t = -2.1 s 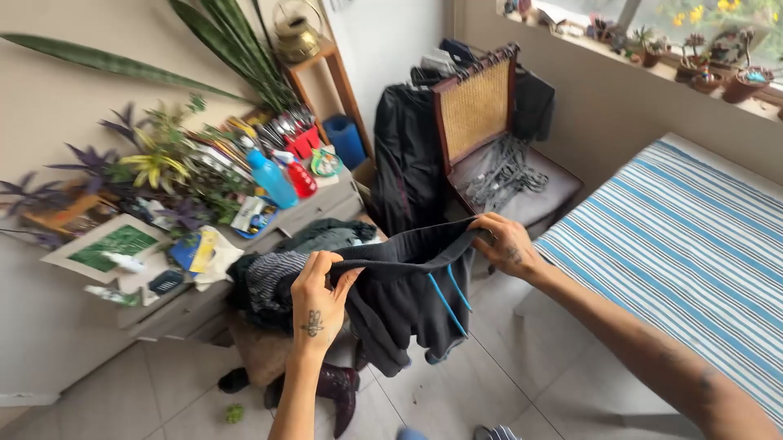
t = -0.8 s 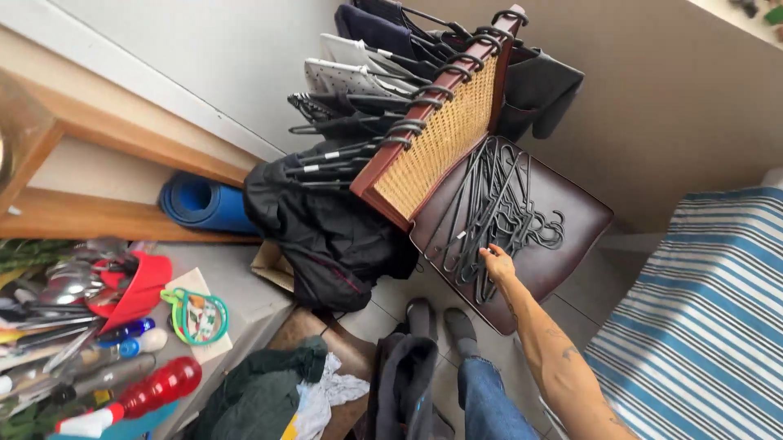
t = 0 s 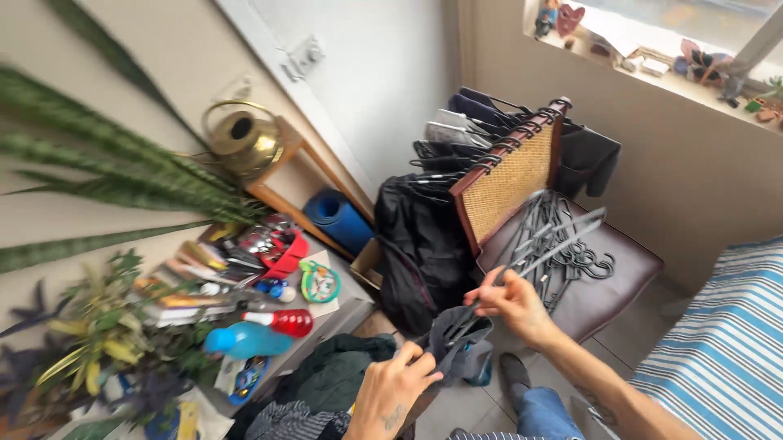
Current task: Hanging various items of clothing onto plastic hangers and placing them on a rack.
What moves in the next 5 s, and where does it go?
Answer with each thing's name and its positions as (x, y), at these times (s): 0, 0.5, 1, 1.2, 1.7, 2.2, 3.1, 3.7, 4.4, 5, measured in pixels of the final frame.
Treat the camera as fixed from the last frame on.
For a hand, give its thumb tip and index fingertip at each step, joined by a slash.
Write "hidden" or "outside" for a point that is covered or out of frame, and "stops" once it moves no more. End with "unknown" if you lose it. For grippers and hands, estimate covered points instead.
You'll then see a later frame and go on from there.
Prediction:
black pants with blue drawstring: (459, 348) (409, 396) (395, 401) (395, 398) (389, 371) (403, 342) (402, 322) (386, 357) (406, 318) (358, 312)
black plastic hanger: (532, 254) (447, 274) (399, 266) (416, 300) (365, 307) (372, 309) (368, 317) (367, 317) (367, 255) (235, 255)
left hand: (440, 378)/(426, 370) (365, 391)/(348, 382) (323, 353)/(344, 358) (344, 359)/(346, 372) (318, 376)/(314, 351) (319, 399)/(318, 371) (316, 385)/(318, 365) (201, 381)/(204, 363) (214, 357)/(202, 329) (217, 290)/(221, 286)
right hand: (488, 289)/(489, 289) (371, 368)/(383, 372) (323, 363)/(344, 383) (364, 387)/(408, 397) (436, 305)/(431, 302) (444, 238)/(425, 229) (422, 235)/(415, 220) (377, 333)/(389, 299) (359, 294)/(392, 276) (392, 186)/(390, 135)

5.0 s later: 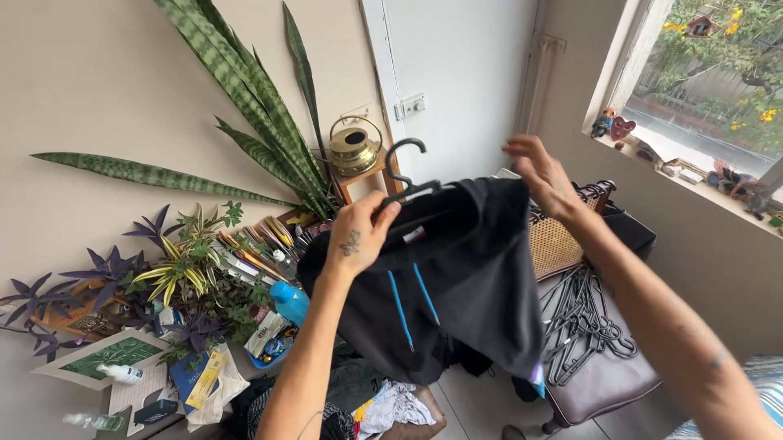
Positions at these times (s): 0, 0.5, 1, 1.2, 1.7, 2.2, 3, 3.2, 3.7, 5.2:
black pants with blue drawstring: (440, 281) (424, 285) (425, 318) (440, 320) (441, 311) (438, 301) (470, 282) stops
black plastic hanger: (414, 189) (391, 212) (442, 242) (464, 244) (483, 242) (496, 247) hidden hidden hidden hidden
black and white striped garment: (272, 418) (272, 418) (272, 418) (272, 418) (272, 418) (272, 418) (272, 418) (272, 418) (272, 418) outside
dark green pants: hidden hidden hidden hidden hidden hidden hidden hidden (262, 408) outside
left hand: (400, 205)/(392, 210) (377, 221)/(364, 230) (431, 245)/(424, 247) (453, 248)/(446, 251) (472, 240)/(471, 241) (488, 246)/(487, 248) (444, 291)/(440, 285) (380, 375)/(378, 375) outside outside
right hand: (508, 178)/(505, 154) (530, 230)/(525, 227) (493, 320)/(491, 313) (526, 307)/(523, 307) (542, 288)/(537, 294) (532, 240)/(535, 236) (472, 279)/(473, 275) (419, 332)/(420, 327) outside/(336, 404) outside/(283, 427)

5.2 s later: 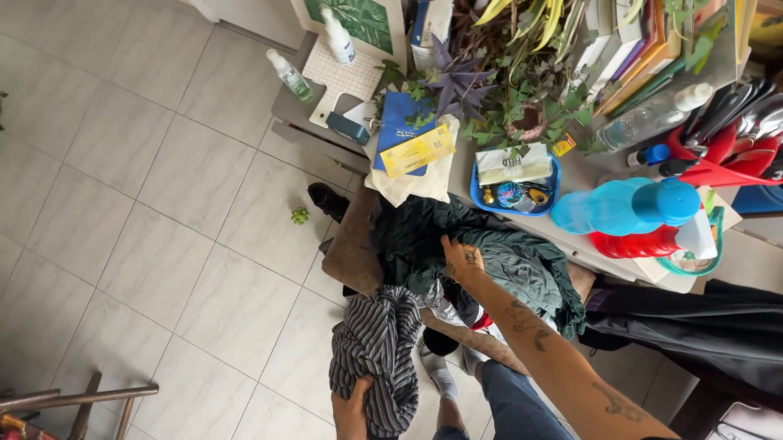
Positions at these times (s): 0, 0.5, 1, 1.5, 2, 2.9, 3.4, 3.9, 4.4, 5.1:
black and white striped garment: (377, 354) (393, 333) (466, 286) (409, 332) stops
dark green pants: (422, 238) (458, 284) outside outside outside outside outside outside outside outside
left hand: (368, 376)/(345, 382) (391, 355)/(362, 350) (474, 341)/(470, 304) outside/(560, 435) outside outside outside outside outside outside
right hand: (444, 270)/(445, 237) (506, 307)/(505, 291) outside outside unknown

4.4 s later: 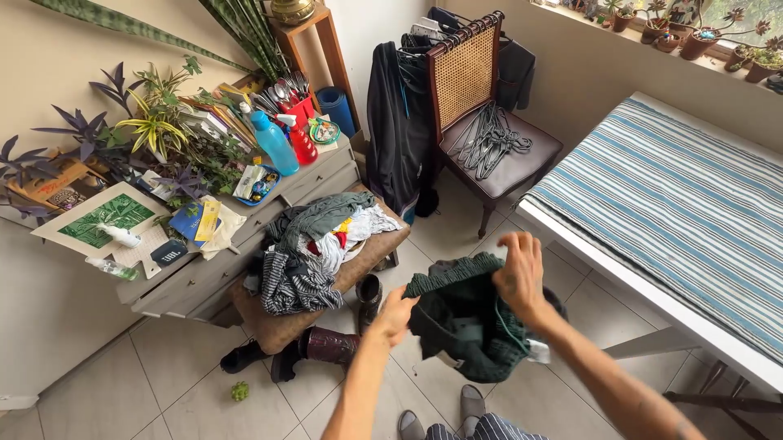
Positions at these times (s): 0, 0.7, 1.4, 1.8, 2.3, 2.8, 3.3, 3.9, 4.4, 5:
dark green pants: (467, 318) (454, 323) (459, 306) (460, 334) (433, 268) (461, 242) (478, 331) (462, 325) (487, 279) (481, 272)
left hand: (419, 295)/(425, 292) (419, 288)/(437, 293) (415, 290)/(417, 278) (437, 288)/(444, 282) (447, 301)/(429, 286) (439, 266)/(418, 256) (437, 282)/(442, 279) (456, 285)/(446, 287) (426, 296)/(424, 275) (490, 330)/(488, 309)
right hand: (501, 270)/(494, 250) (460, 285)/(453, 291) (459, 315)/(455, 313) (454, 337)/(440, 324) (443, 283)/(441, 283) (473, 248)/(467, 247) (492, 359)/(477, 307) (471, 289)/(464, 289) (531, 218)/(515, 217) (549, 200)/(521, 202)

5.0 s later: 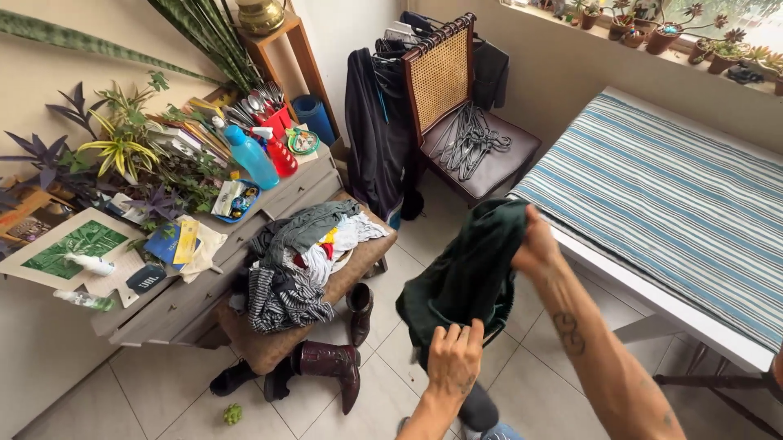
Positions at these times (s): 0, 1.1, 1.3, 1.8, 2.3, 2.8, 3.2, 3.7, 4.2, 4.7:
dark green pants: (465, 281) (425, 350) (426, 343) (424, 317) (412, 345) (449, 334) (484, 331) (470, 313) (454, 316) (444, 338)
left hand: (477, 339)/(474, 318) (370, 376)/(368, 376) (381, 364)/(374, 360) (382, 267)/(371, 272) (397, 262)/(407, 274) (445, 343)/(424, 307) (436, 352)/(419, 351) (422, 283)/(427, 281) (421, 312)/(399, 308) (406, 313)/(408, 312)
right hand: (528, 204)/(500, 208) (422, 316)/(429, 316) (420, 320)/(430, 313) (448, 346)/(434, 334) (431, 331)/(439, 302) (435, 270)/(433, 290) (489, 220)/(498, 254) (454, 337)/(461, 331) (462, 281)/(468, 273) (436, 358)/(432, 353)

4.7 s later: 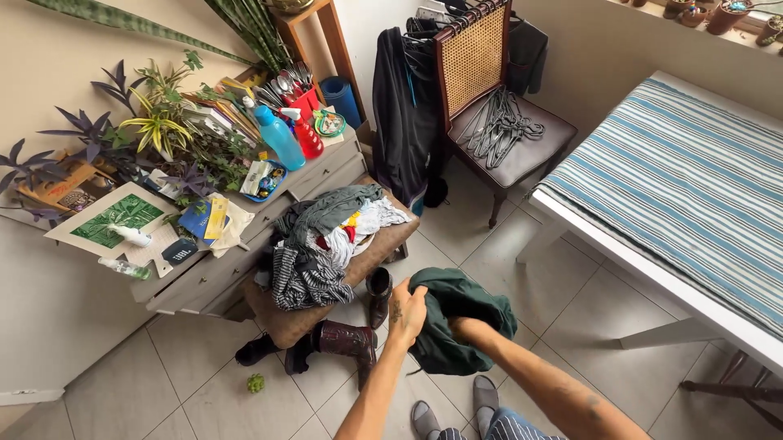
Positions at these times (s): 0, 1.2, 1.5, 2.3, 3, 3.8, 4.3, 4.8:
dark green pants: (459, 315) (463, 318) (475, 321) (466, 322) (453, 319) (467, 315) (457, 299) (455, 314)
left hand: (425, 286)/(427, 286) (428, 280)/(426, 283) (442, 275)/(442, 294) (441, 298)/(431, 301) (426, 284)/(419, 295) (433, 290)/(440, 294) (473, 288)/(452, 286) (441, 274)/(441, 276)
right hand: (448, 335)/(444, 330) (501, 279)/(492, 272) (510, 288)/(500, 282) (489, 332)/(469, 285) (454, 309)/(453, 302) (483, 342)/(477, 325) (490, 312)/(520, 279) (466, 325)/(461, 318)

